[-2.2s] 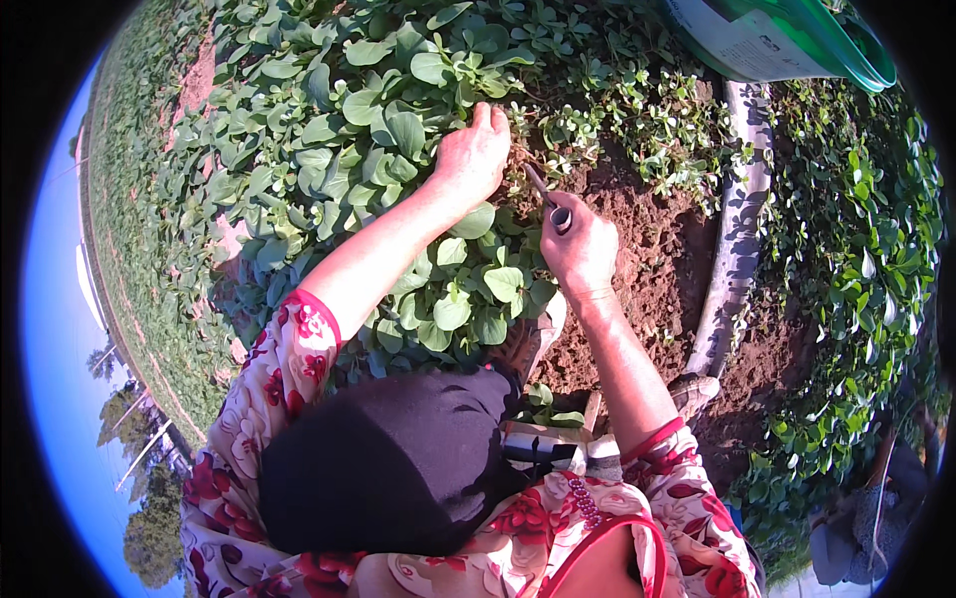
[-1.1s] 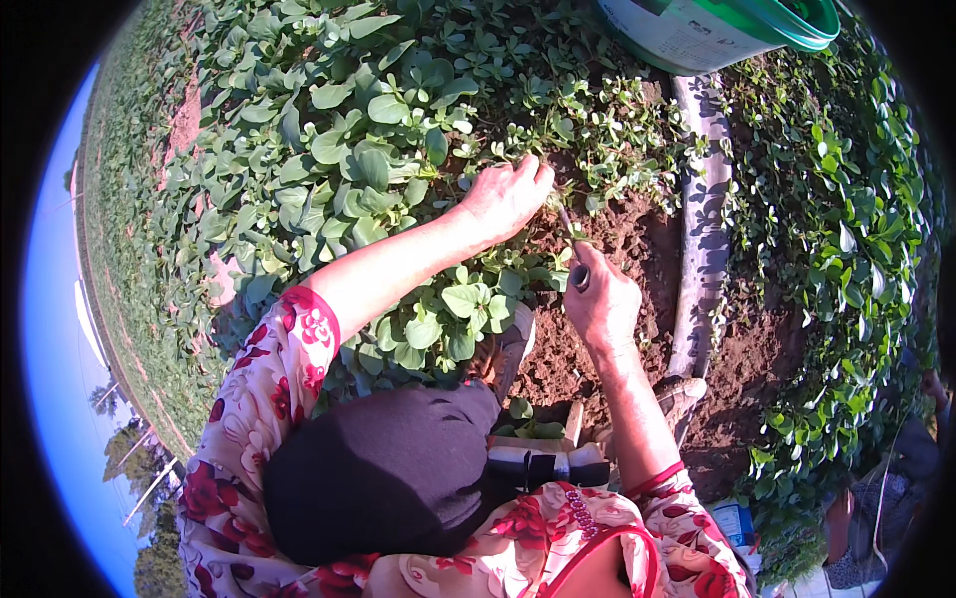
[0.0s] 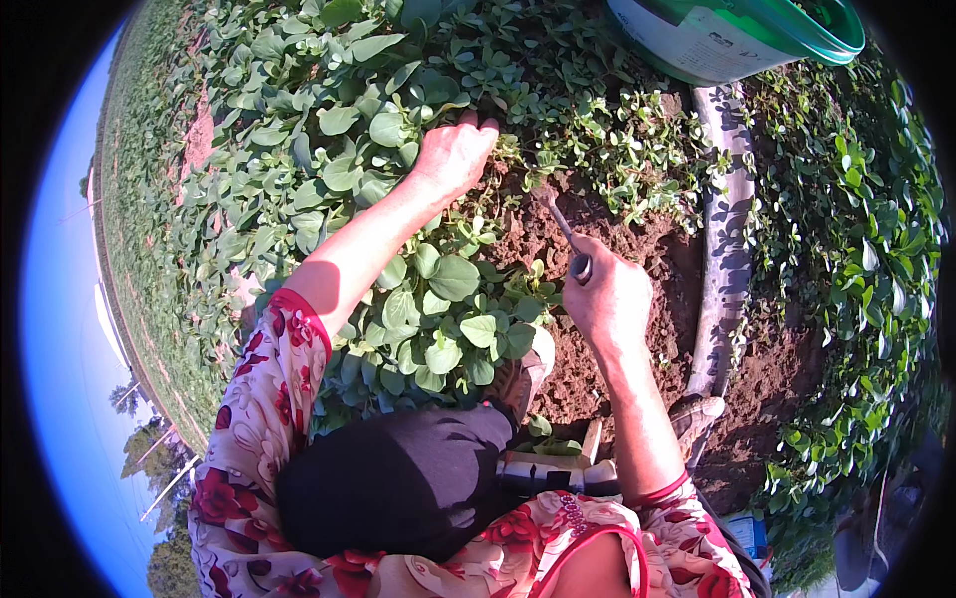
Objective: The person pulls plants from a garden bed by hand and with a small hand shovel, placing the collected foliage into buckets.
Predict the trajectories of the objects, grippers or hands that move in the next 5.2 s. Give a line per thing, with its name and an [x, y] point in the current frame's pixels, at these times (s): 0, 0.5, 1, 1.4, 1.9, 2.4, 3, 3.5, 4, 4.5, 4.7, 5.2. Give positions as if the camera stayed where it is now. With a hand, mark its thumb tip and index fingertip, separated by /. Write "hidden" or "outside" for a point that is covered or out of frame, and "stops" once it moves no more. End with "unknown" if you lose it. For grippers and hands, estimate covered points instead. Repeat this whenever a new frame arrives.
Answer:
small metal hand shovel: [563, 226] [552, 210] [621, 282] [595, 233] [607, 282] [616, 236] [606, 228] [604, 221] [600, 206] [565, 173] [584, 187] [564, 127]
left hand: [474, 147]/[481, 136] [465, 161]/[472, 147] [520, 209]/[526, 206] [559, 168]/[605, 151] [543, 164]/[546, 160] [583, 172]/[633, 188] [528, 128]/[557, 119] [525, 122]/[556, 102] [511, 138]/[522, 133] [508, 129]/[517, 109] [489, 125]/[500, 112] [511, 103]/[530, 48]
right hand: [573, 266]/[575, 239] [564, 238]/[561, 215] [622, 323]/[631, 303] [592, 252]/[601, 236] [604, 334]/[618, 312] [607, 259]/[621, 236] [602, 259]/[612, 238] [604, 249]/[614, 229] [604, 267]/[614, 232] [568, 191]/[571, 162] [588, 231]/[595, 198] [572, 140]/[570, 118]

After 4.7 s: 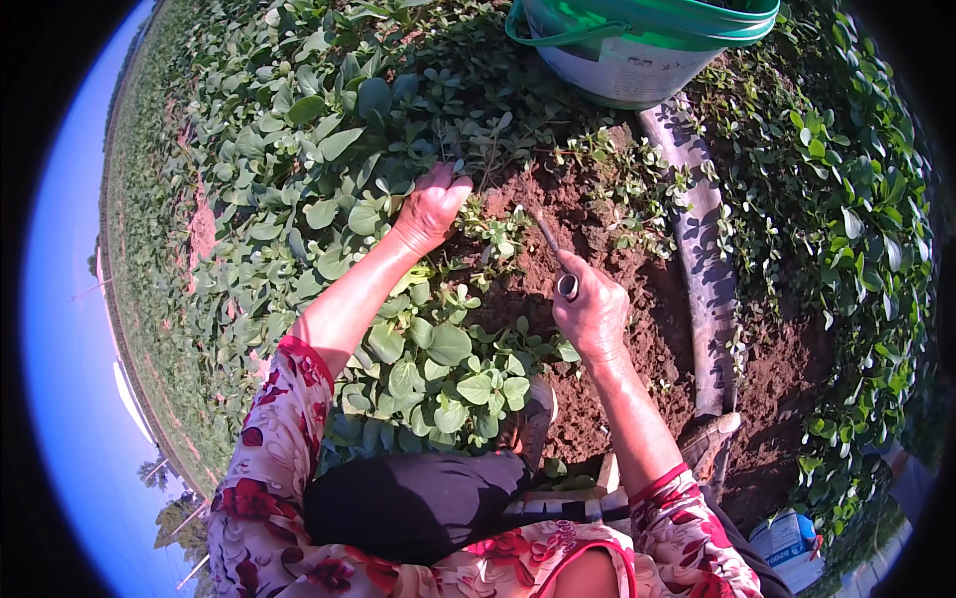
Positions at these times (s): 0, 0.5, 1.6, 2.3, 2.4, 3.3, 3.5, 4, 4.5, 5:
small metal hand shovel: [548, 239] [520, 184] [525, 241] [604, 345] [611, 345] [688, 420] [810, 453] [809, 471] [807, 490] [779, 468]
bunch of leafy weeds: hidden [498, 145] [475, 216] [575, 286] [575, 261] hidden hidden hidden hidden hidden
clump of weeds with soil: hidden hidden hidden hidden hidden [577, 155] [570, 174] [475, 31] outside hidden
left hand: [454, 196]/[460, 182] [471, 170]/[476, 113] [438, 211]/[452, 177] [520, 299]/[531, 288] [521, 288]/[533, 277] [525, 167]/[530, 134] [537, 179]/[541, 163] [474, 58]/[468, 18] outside [554, 184]/[552, 175]
right hand: [560, 279]/[560, 247] [530, 195]/[524, 174] [537, 271]/[538, 240] [598, 348]/[607, 329] [603, 349]/[612, 330] [705, 484]/[717, 459] [804, 524]/[820, 507] [802, 548]/[823, 535] [798, 563]/[817, 552] [787, 544]/[807, 526]

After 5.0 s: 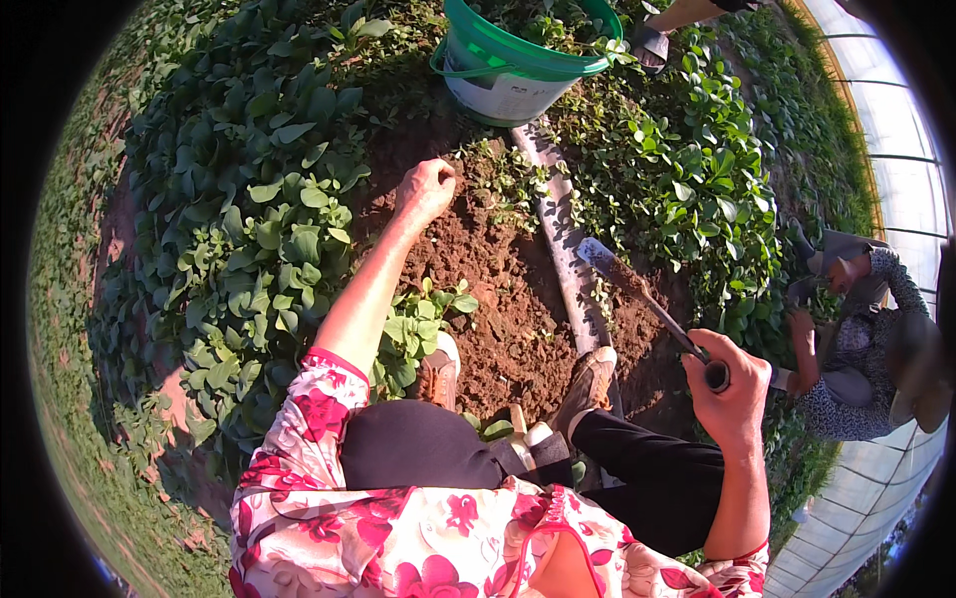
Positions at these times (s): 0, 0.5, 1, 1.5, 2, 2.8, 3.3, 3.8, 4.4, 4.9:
small metal hand shovel: [651, 305] [629, 284] [546, 263] [535, 242] [519, 236] [514, 238] [531, 227] [529, 220] [507, 227] [503, 203]
handful of small weeds: hidden hidden hidden [529, 183] [529, 183] [516, 197] [531, 188] [534, 181] [495, 160] [490, 152]
left hand: [451, 180]/[449, 175] [495, 246]/[493, 234] [448, 243]/[453, 231] [511, 220]/[506, 176] [500, 214]/[499, 182] [489, 195]/[492, 186] [505, 196]/[511, 154] [500, 184]/[504, 177] [481, 169]/[473, 167] [476, 159]/[467, 156]
right hand: [692, 361]/[697, 336] [658, 307]/[660, 296] [563, 290]/[564, 281] [533, 249]/[535, 242] [522, 253]/[524, 243] [522, 263]/[521, 244] [533, 256]/[535, 234] [532, 246]/[536, 227] [512, 245]/[513, 230] [506, 213]/[507, 198]

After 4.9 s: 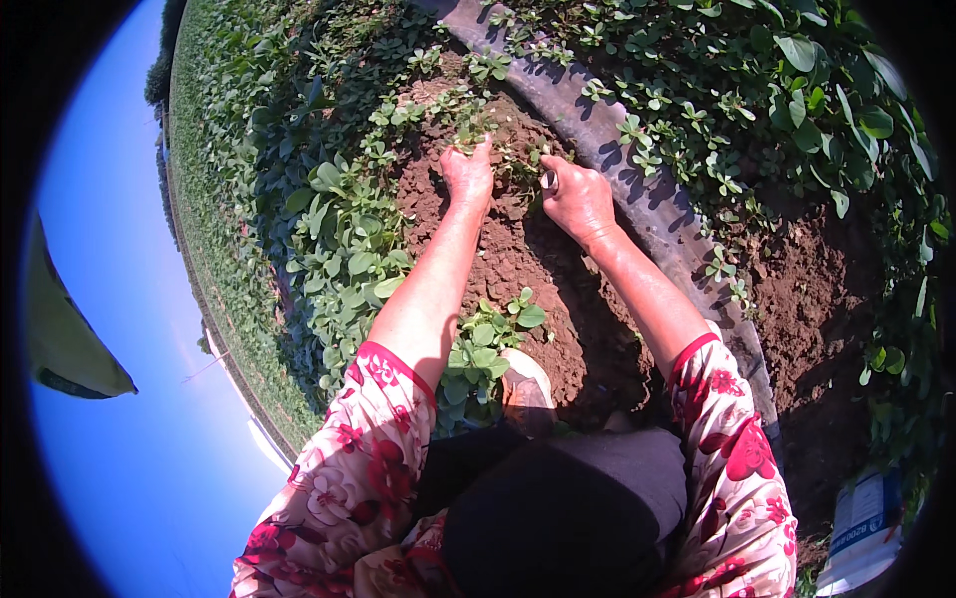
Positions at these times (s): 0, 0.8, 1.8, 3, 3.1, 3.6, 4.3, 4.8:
small metal hand shovel: [542, 172] [562, 203] [558, 208] [514, 155] [522, 148] [554, 166] [578, 216] [609, 227]
handful of small weeds: [475, 132] [458, 138] [436, 153] [446, 111] [478, 99] [411, 128] [522, 170] [535, 225]
left hand: [488, 135]/[480, 134] [468, 149]/[459, 133] [429, 161]/[418, 153] [452, 115]/[437, 99] [489, 113]/[473, 83] [434, 138]/[428, 138] [524, 188]/[505, 164] [526, 225]/[525, 199]
right hand: [551, 183]/[545, 163] [593, 244]/[590, 223] [595, 263]/[587, 227] [543, 199]/[543, 186] [544, 180]/[543, 171] [594, 220]/[583, 186] [607, 249]/[598, 226] [641, 288]/[638, 251]

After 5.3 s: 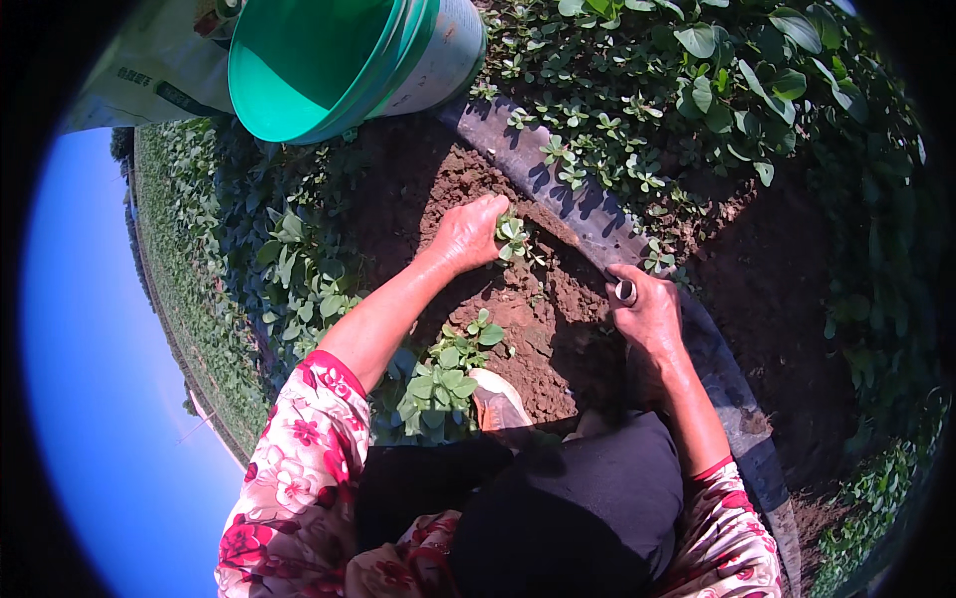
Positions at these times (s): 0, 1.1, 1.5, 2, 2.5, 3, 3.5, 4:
small metal hand shovel: [580, 250] [700, 310] [707, 303] [664, 246] [708, 292] [708, 282] [742, 232] [727, 250]
green bucket with white label: [351, 60] [362, 39] [371, 60] stops
handful of weeds with roots: hidden hidden hidden [641, 200] [658, 207] [674, 215] hidden hidden
left hand: [515, 236]/[499, 215] [318, 103]/[291, 70] [541, 194]/[552, 165] [627, 209]/[632, 190] [698, 225]/[674, 176] [660, 226]/[666, 210] [701, 169]/[710, 147] [667, 160]/[680, 148]
right hand: [612, 291]/[613, 270] [708, 361]/[718, 341] [718, 350]/[725, 332] [674, 282]/[675, 256] [710, 326]/[718, 313] [708, 332]/[721, 311] [739, 269]/[749, 256] [727, 294]/[736, 279]

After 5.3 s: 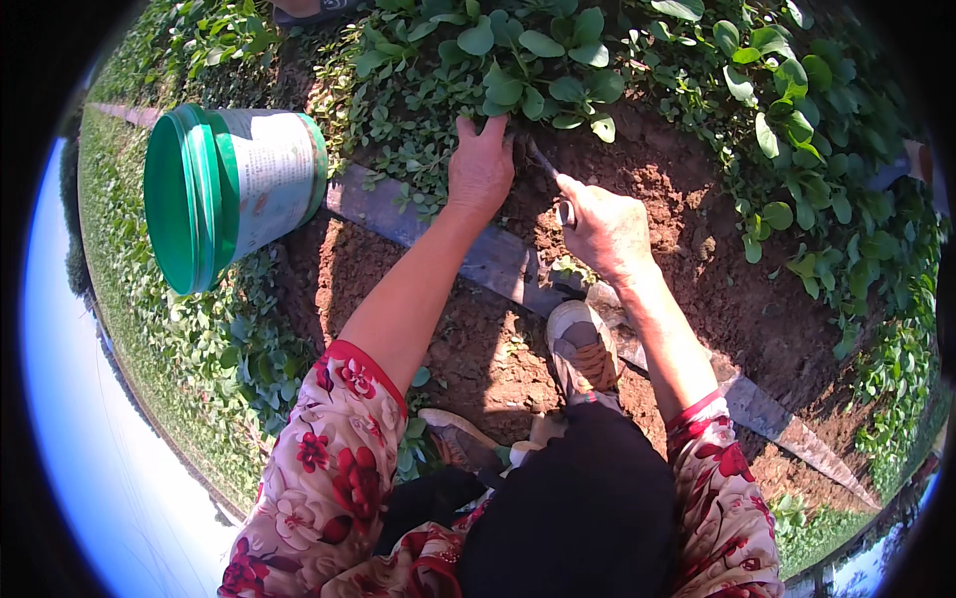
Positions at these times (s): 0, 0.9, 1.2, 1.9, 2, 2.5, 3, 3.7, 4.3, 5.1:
small metal hand shovel: [548, 169] [539, 170] [557, 185] [540, 171] [557, 192] [549, 247] [547, 234] [524, 192] [553, 227] [529, 181]
handful of weeds with roots: hidden hidden [470, 130] [484, 139] [478, 149] [481, 193] [469, 189] [462, 192] [461, 194] [441, 182]
left hand: [509, 141]/[505, 115] [513, 140]/[489, 131] [477, 122]/[472, 129] [492, 123]/[469, 130] [476, 126]/[460, 138] [496, 207]/[466, 188] [470, 190]/[469, 184] [473, 175]/[471, 171] [476, 175]/[474, 173] [448, 169]/[445, 162]
right hand: [568, 211]/[562, 182] [553, 189]/[549, 172] [587, 239]/[581, 206] [567, 213]/[567, 194] [587, 239]/[587, 214] [573, 295]/[576, 283] [559, 268]/[555, 243] [536, 215]/[527, 188] [583, 271]/[574, 242] [550, 221]/[539, 192]

